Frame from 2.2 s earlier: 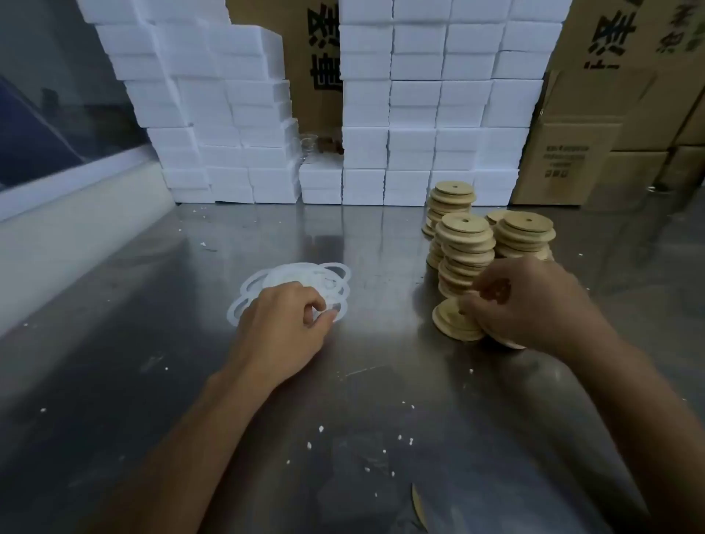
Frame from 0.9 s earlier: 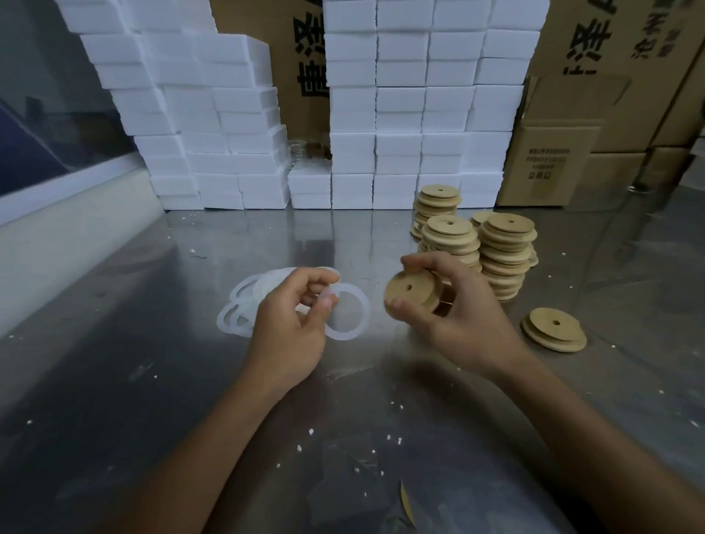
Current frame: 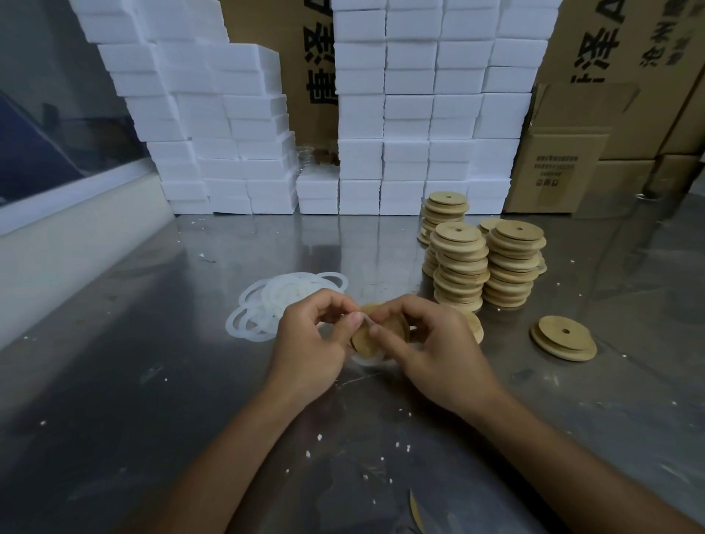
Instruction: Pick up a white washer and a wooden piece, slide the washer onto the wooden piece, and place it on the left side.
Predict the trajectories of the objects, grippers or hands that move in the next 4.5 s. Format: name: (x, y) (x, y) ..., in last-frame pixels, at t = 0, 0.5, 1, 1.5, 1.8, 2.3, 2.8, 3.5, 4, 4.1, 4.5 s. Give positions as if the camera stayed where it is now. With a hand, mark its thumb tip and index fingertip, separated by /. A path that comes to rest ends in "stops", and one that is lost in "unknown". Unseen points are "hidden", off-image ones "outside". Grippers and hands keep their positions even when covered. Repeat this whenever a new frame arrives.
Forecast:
round wooden lid: (378, 330) (373, 323) (370, 325) (370, 326) (373, 320) (369, 324) (368, 322) (368, 325) (362, 314) (362, 311) (360, 305)
white ring washer: (368, 340) (366, 331) (363, 339) (368, 337) (371, 328) (366, 332) (364, 330) (367, 332) (361, 322) (361, 318) (361, 311)
left hand: (355, 315)/(362, 318) (361, 311)/(363, 313) (355, 319)/(359, 318) (353, 316)/(356, 317) (351, 317)/(352, 320) (357, 315)/(360, 315) (346, 317)/(350, 316) (357, 316)/(360, 316) (347, 306)/(349, 307) (346, 299)/(348, 302) (350, 291)/(354, 295)
right hand: (371, 326)/(369, 320) (383, 315)/(381, 313) (385, 321)/(385, 322) (388, 323)/(387, 322) (394, 313)/(391, 316) (382, 316)/(385, 318) (386, 320)/(386, 320) (385, 321)/(384, 318) (376, 313)/(377, 312) (374, 307)/(377, 307) (371, 299)/(377, 302)

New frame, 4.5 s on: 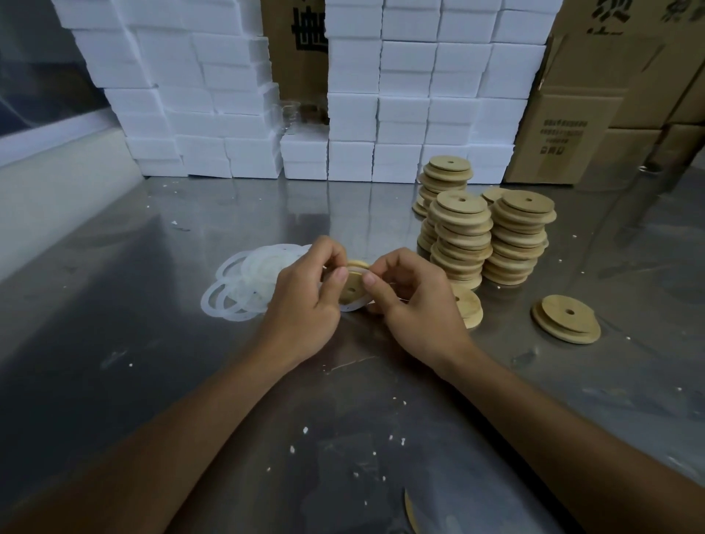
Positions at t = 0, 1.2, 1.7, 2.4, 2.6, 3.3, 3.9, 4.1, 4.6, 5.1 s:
round wooden lid: (352, 283) (345, 281) (351, 292) (342, 293) (346, 296) (353, 297) (350, 298) (348, 296) (362, 298) (360, 293)
white ring washer: (352, 290) (345, 288) (351, 298) (343, 300) (348, 303) (352, 300) (349, 302) (347, 300) (361, 300) (359, 295)
left hand: (341, 267)/(345, 271) (332, 266)/(332, 269) (347, 277)/(349, 283) (332, 274)/(333, 279) (338, 275)/(338, 280) (345, 280)/(346, 282) (333, 277)/(337, 282) (332, 277)/(335, 281) (338, 279)/(338, 287) (328, 280)/(329, 289)
right hand: (364, 276)/(371, 280) (367, 288)/(372, 290) (362, 288)/(365, 285) (360, 295)/(365, 294) (367, 295)/(373, 298) (367, 293)/(367, 292) (365, 291)/(368, 291) (363, 297)/(367, 295) (380, 284)/(380, 283) (375, 283)/(388, 285)

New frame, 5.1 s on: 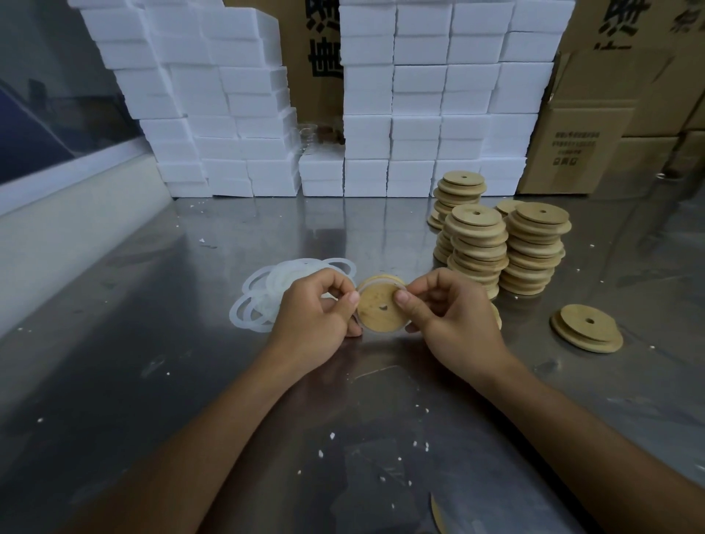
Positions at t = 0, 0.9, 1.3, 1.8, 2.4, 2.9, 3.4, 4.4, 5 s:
round wooden lid: (382, 304) (221, 266) stops
round wooden lid: (484, 317) (484, 317) (484, 317) (473, 315) (460, 313) (433, 322) (419, 317) (384, 305) (378, 306)
white ring washer: (381, 306) (221, 266) stops
white ring washer: hidden hidden hidden hidden hidden (318, 286) (362, 312) (380, 314) (377, 311)
left hand: (349, 293)/(350, 300) (228, 264)/(233, 264) (244, 285)/(250, 268) (342, 317)/(331, 313) (317, 297)/(319, 304) (302, 269)/(306, 280) (343, 278)/(353, 290) (365, 288)/(367, 291) (363, 289)/(367, 289)
right hand: (395, 295)/(407, 296) (403, 284)/(407, 291) (401, 288)/(404, 294) (429, 284)/(434, 289) (429, 312)/(447, 303) (404, 338)/(419, 296) (408, 291)/(407, 301) (390, 295)/(392, 293) (395, 298)/(394, 298)

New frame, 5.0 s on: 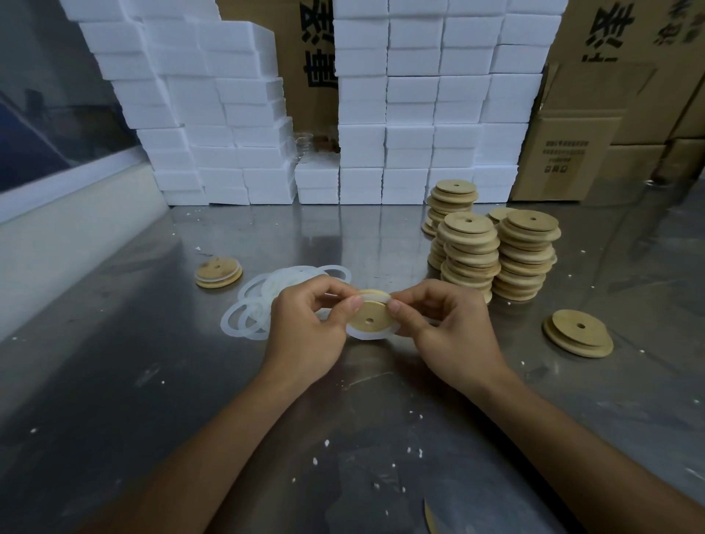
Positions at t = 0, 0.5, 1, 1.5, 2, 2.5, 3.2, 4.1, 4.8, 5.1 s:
left hand: (357, 297)/(360, 296) (346, 303)/(349, 299) (347, 310)/(347, 305) (356, 306)/(356, 303) (348, 305)/(348, 305) (349, 305)/(347, 306) (360, 307)/(363, 306) (348, 304)/(350, 301) (361, 306)/(361, 305) (355, 308)/(354, 305)

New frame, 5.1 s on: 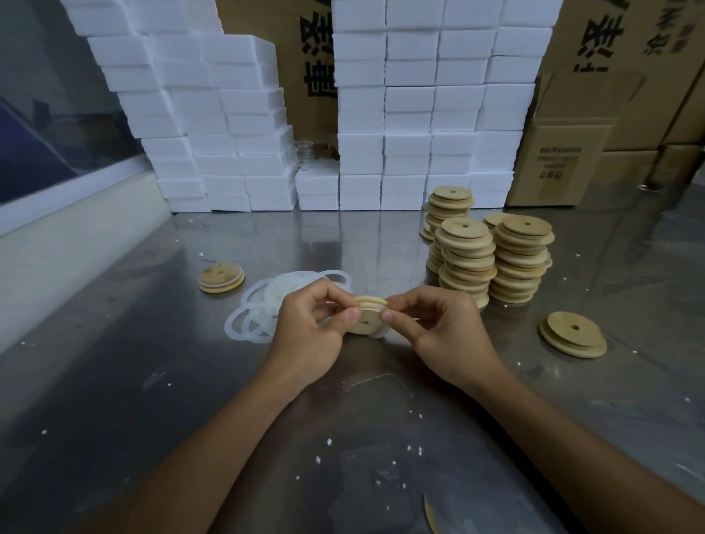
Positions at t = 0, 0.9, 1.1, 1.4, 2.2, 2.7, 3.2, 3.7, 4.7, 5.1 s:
round wooden lid: (367, 316) (370, 317) (368, 315) (370, 320) (367, 314) (373, 321) (369, 316) (368, 318) (380, 320) (306, 260)
white ring washer: (368, 320) (370, 321) (368, 319) (370, 323) (367, 317) (373, 323) (369, 318) (367, 320) (379, 321) (306, 261)
left hand: (356, 311)/(354, 308) (364, 308)/(367, 309) (361, 305)/(365, 306) (362, 312)/(365, 312) (352, 305)/(353, 303) (369, 310)/(375, 308) (356, 306)/(357, 305) (355, 305)/(358, 308) (352, 307)/(353, 319) (275, 274)/(283, 283)
right hand: (384, 317)/(384, 308) (391, 316)/(391, 315) (388, 315)/(387, 311) (390, 318)/(390, 315) (386, 314)/(386, 311) (386, 314)/(385, 311) (383, 313)/(386, 313) (375, 325)/(381, 310) (390, 309)/(397, 311) (410, 290)/(416, 298)

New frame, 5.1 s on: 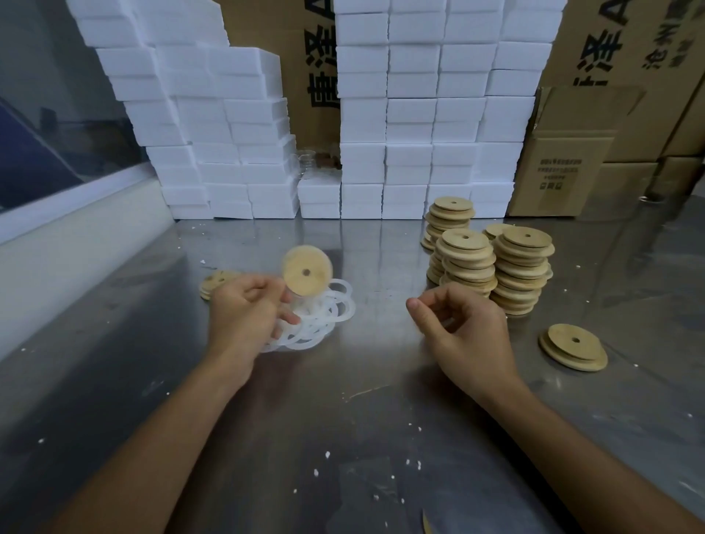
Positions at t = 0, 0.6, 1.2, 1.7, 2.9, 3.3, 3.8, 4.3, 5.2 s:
round wooden lid: (307, 271) (224, 272) stops
round wooden lid: (574, 347) (574, 347) (574, 347) (574, 347) (503, 360) (491, 360) (422, 352) (404, 335) (386, 325)
white ring washer: (307, 272) (224, 273) stops
white ring washer: hidden hidden hidden hidden (314, 300) (312, 300) (341, 315) (369, 336) (383, 324)
left hand: (276, 283)/(284, 292) (224, 279)/(219, 282) (215, 294)/(223, 285) (347, 333)/(327, 322) (301, 282)/(313, 292) (301, 288)/(315, 276) (326, 292)/(336, 297) (362, 316)/(366, 322) (369, 312)/(374, 309)
right hand: (410, 301)/(417, 309) (406, 302)/(413, 313) (412, 301)/(418, 310) (497, 279)/(501, 294) (464, 339)/(477, 337) (450, 338)/(459, 344) (401, 347)/(396, 346) (384, 320)/(380, 313) (390, 314)/(394, 316)

